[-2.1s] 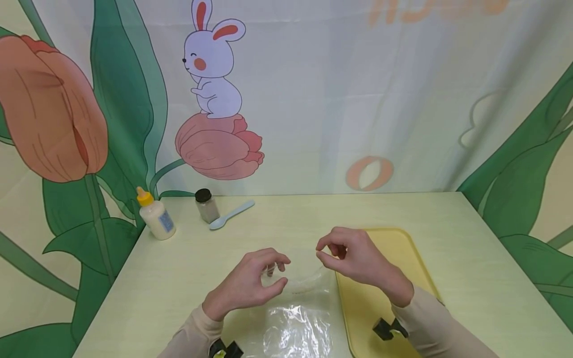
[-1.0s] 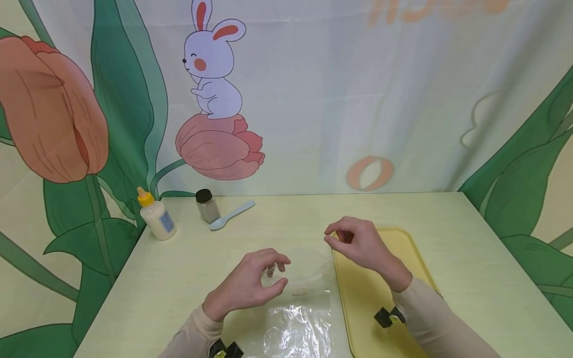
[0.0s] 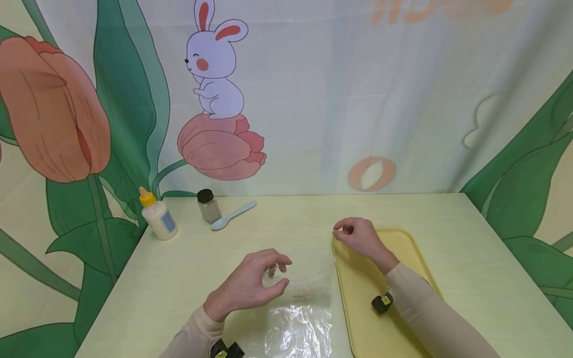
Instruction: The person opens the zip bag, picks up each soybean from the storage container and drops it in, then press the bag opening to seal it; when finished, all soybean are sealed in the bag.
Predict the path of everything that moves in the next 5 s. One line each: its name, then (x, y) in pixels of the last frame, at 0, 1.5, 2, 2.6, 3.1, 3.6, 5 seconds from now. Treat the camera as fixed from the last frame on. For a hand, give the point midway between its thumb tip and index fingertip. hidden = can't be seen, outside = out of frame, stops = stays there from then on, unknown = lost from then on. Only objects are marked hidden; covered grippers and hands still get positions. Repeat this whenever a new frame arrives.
right hand: (330, 228) (332, 235) (332, 234) (332, 232) (330, 232) (326, 239) (323, 252)

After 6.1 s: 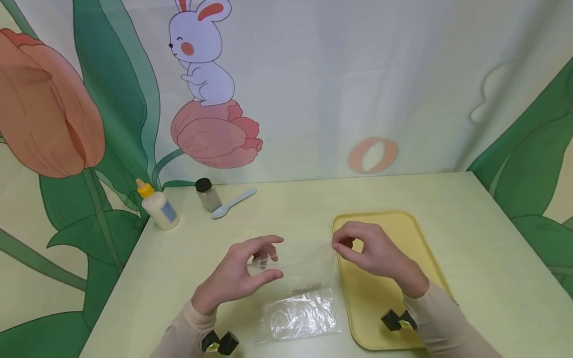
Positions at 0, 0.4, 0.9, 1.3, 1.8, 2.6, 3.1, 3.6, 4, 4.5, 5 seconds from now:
clear plastic zip bag: (298, 290) (294, 285) (294, 286) (294, 287) (293, 287) (299, 286) (299, 285) (300, 284) (300, 285) (299, 283) (300, 279)
left hand: (283, 252) (275, 248) (310, 240) (316, 244) (313, 244) (296, 244) (274, 247) (256, 250) (254, 246) (256, 242) (260, 239)

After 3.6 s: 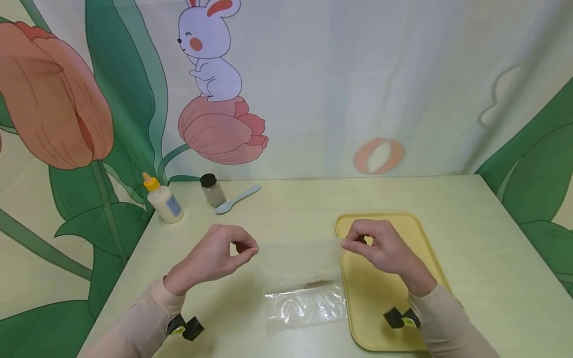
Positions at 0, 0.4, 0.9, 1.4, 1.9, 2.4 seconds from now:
left hand: (260, 247) (258, 243) (259, 239) (264, 236) (266, 226) (271, 221)
right hand: (342, 242) (342, 242) (334, 240) (334, 236) (330, 223) (328, 219)

